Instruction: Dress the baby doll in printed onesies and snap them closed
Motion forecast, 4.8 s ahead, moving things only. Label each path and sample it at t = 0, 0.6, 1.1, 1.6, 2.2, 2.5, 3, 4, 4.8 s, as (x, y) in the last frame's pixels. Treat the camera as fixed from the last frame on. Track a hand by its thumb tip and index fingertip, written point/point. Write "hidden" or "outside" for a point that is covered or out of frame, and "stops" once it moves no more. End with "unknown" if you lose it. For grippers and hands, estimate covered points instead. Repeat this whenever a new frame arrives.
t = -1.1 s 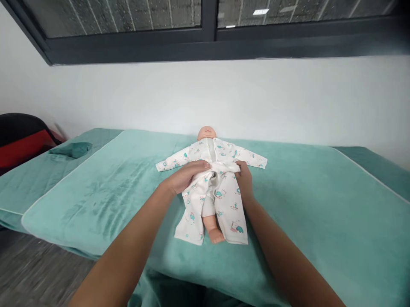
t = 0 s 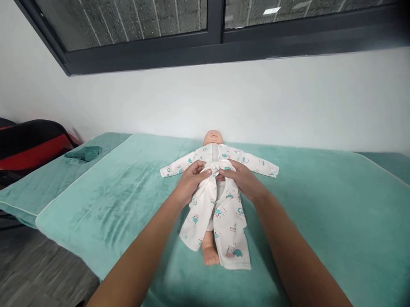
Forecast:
white printed baby pants: (217, 211) (217, 213) (216, 220) (221, 254) (216, 248) (205, 245) (206, 255) (195, 234) (215, 224)
left hand: (214, 172)/(210, 169) (211, 165)/(211, 173) (203, 190)/(205, 186) (197, 265)/(200, 262) (188, 236)/(191, 237) (182, 218)/(184, 220) (188, 276)/(186, 256) (189, 187)/(187, 182) (189, 193)/(192, 193)
right hand: (218, 171)/(216, 168) (218, 182)/(212, 174) (210, 199)/(208, 193) (213, 219)/(217, 216) (206, 221)/(205, 209) (204, 224)/(201, 210) (205, 232)/(205, 217) (202, 220)/(199, 206) (224, 202)/(231, 194)

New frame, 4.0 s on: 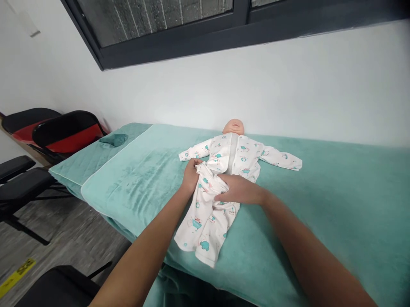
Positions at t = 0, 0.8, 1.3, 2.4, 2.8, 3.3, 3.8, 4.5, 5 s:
white printed baby pants: (208, 213) (228, 207) (227, 207) (226, 208) (226, 209) (227, 208) (228, 206) (231, 212) (230, 206)
left hand: (204, 170)/(203, 166) (205, 174)/(207, 175) (203, 173)/(206, 173) (183, 163)/(185, 162) (206, 181)/(211, 176) (215, 186)/(207, 168) (213, 187)/(208, 169) (214, 180)/(218, 174) (207, 158)/(204, 159)
right hand: (216, 198)/(213, 187) (239, 184)/(246, 178) (248, 203)/(245, 199) (282, 188)/(287, 186) (246, 208)/(244, 199) (251, 185)/(249, 188) (252, 160)/(251, 166) (250, 166)/(245, 163) (244, 151)/(246, 160)

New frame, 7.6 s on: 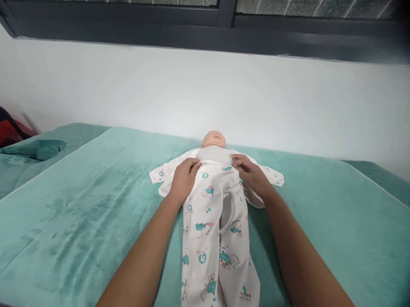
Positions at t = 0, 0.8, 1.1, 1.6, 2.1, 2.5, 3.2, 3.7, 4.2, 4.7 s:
white printed baby pants: (217, 230) (219, 221) (220, 226) (217, 225) (218, 224) (216, 224) (218, 217) (217, 213) (218, 223) (220, 245)
left hand: (200, 165)/(202, 166) (191, 166)/(194, 164) (194, 170)/(193, 174) (185, 170)/(183, 173) (206, 179)/(199, 176) (196, 172)/(190, 178) (200, 170)/(199, 173) (206, 173)/(205, 177) (194, 169)/(197, 163) outside/(214, 294)
right hand: (234, 170)/(234, 171) (231, 159)/(234, 161) (236, 175)/(237, 177) (236, 173)/(236, 174) (235, 170)/(235, 172) (236, 169)/(237, 170) (228, 152)/(227, 153) (217, 146)/(221, 150) (239, 172)/(238, 165) outside/(213, 302)

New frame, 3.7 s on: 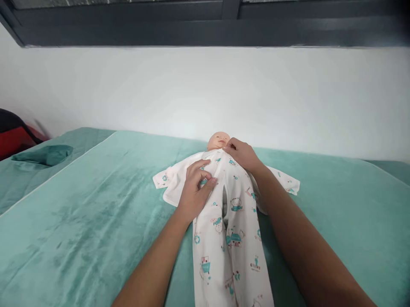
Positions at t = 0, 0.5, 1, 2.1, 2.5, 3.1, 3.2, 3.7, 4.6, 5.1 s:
white printed baby pants: (227, 225) (227, 230) (230, 240) (233, 256) (229, 228) (231, 228) (231, 225) (234, 239) (233, 259) (233, 259)
white printed baby shirt: (221, 171) (221, 171) (221, 171) (221, 171) (221, 171) (221, 171) (221, 171) (221, 171) (220, 179) (224, 182)
baby doll: (222, 171) (222, 171) (222, 171) (222, 171) (221, 174) (223, 175) (224, 174) (224, 182) (224, 186) (224, 186)
left hand: (213, 179)/(212, 183) (200, 175)/(203, 168) outside outside (195, 220)/(200, 212) (213, 220)/(213, 201) (213, 220)/(216, 205) (203, 243)/(204, 244) (170, 205)/(169, 198) (182, 217)/(191, 198)
right hand: (224, 148)/(228, 152) (249, 176)/(248, 168) outside outside (253, 216)/(245, 209) (252, 227)/(246, 227) (248, 233)/(241, 222) (259, 254)/(250, 253) (284, 192)/(280, 190) (204, 159)/(206, 160)

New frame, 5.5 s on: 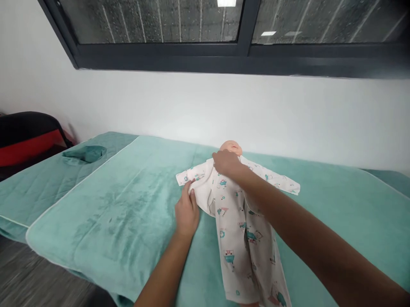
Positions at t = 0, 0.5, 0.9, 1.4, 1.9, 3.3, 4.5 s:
left hand: (192, 192)/(192, 181) (195, 195)/(196, 186) (207, 202)/(214, 188) (209, 202)/(217, 190) (237, 197)/(246, 195) (237, 152)/(236, 152) (233, 155)/(234, 151)
right hand: (214, 164)/(215, 163) (217, 165)/(217, 164) (206, 165)/(213, 159) (226, 157)/(222, 154) (244, 155)/(249, 160) (240, 155)/(239, 156) (239, 155)/(236, 158)

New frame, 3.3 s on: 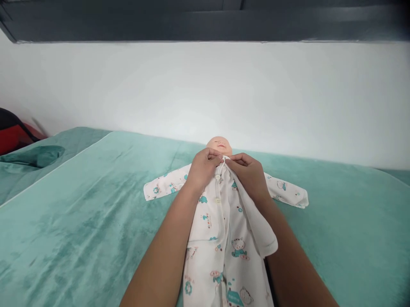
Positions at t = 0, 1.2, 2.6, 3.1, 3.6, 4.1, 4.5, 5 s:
white printed baby shirt: (224, 203) (223, 207) (225, 205) (224, 204) (224, 206) (224, 208) (222, 208) (227, 212)
left hand: (224, 159)/(222, 158) (218, 162)/(220, 157) (225, 171)/(224, 177) (227, 175)/(221, 181) (226, 173)/(218, 171) (220, 199)/(219, 204) (225, 210)/(218, 216) (234, 209)/(225, 219)
right hand: (227, 162)/(227, 163) (225, 164)/(221, 168) (226, 171)/(228, 182) (225, 181)/(227, 182) (221, 185)/(228, 180) (215, 216)/(239, 225) (226, 214)/(236, 226) (234, 207)/(236, 219)

